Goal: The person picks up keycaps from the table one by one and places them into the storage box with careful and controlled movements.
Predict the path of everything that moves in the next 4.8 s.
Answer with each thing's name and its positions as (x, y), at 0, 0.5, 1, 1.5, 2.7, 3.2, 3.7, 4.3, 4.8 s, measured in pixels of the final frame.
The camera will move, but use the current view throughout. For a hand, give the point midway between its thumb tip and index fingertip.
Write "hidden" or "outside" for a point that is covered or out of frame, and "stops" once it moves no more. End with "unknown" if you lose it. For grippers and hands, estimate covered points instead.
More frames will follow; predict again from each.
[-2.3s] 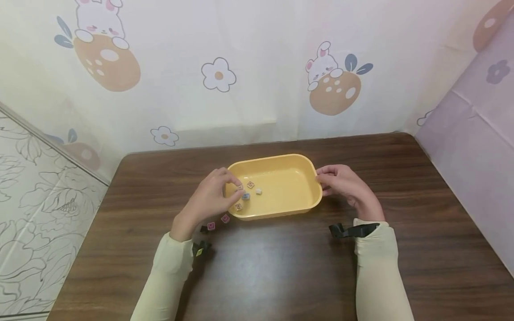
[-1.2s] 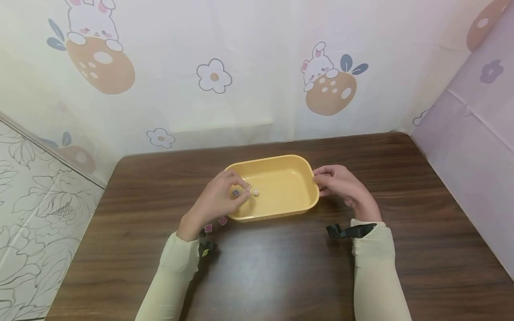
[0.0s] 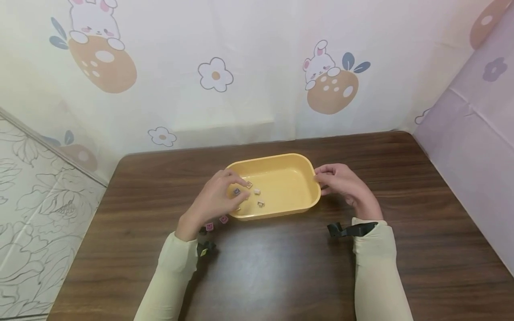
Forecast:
left hand: (256, 192) (247, 192) (233, 195) (219, 203) (218, 225) stops

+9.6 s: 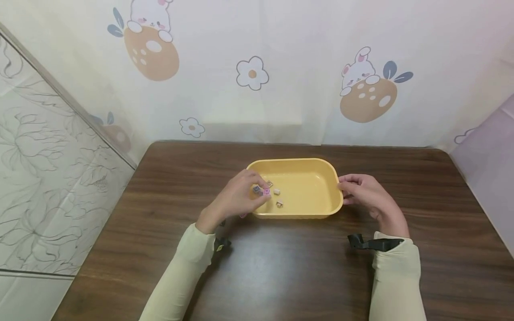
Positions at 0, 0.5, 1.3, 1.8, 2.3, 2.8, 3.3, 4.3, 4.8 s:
left hand: (275, 196) (284, 200) (280, 197) (266, 192) (243, 198) (240, 200) (237, 206) (233, 219) (232, 223)

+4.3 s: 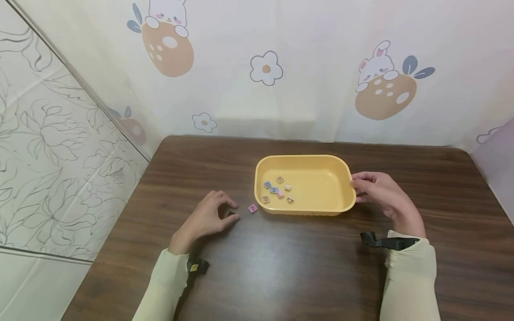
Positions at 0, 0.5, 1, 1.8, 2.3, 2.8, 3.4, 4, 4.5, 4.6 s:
black keycap: (230, 213) (230, 213) (233, 213) (234, 211) (234, 207) (236, 201) (243, 197) (250, 194) (255, 191) (255, 191)
left hand: (244, 215) (243, 218) (241, 218) (240, 215) (241, 211) (243, 206) (249, 201) (256, 198) (260, 197) (260, 196)

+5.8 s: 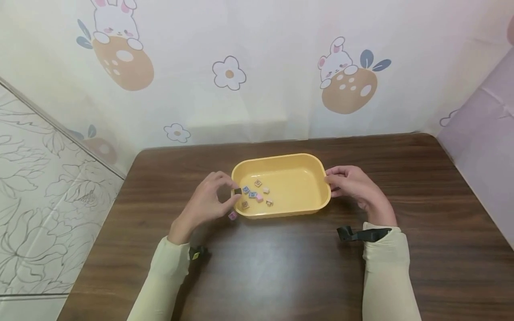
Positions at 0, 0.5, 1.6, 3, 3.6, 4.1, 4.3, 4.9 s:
black keycap: (238, 191) (245, 190) (257, 191) (271, 195) stops
left hand: (246, 196) (253, 195) (267, 196) (277, 193) (249, 192) (238, 202) (237, 207) (239, 215)

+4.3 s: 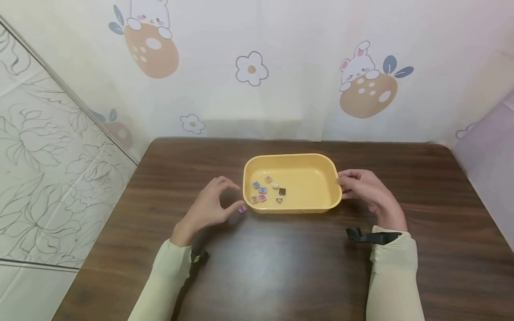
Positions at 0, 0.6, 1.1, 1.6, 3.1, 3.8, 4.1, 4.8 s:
bright pink keycap: (243, 209) (243, 209) (242, 208) (241, 208) (239, 194) (243, 188) (248, 187) (260, 187)
left hand: (249, 200) (250, 208) (251, 213) (249, 211) (249, 198) (252, 192) (256, 191) (268, 192)

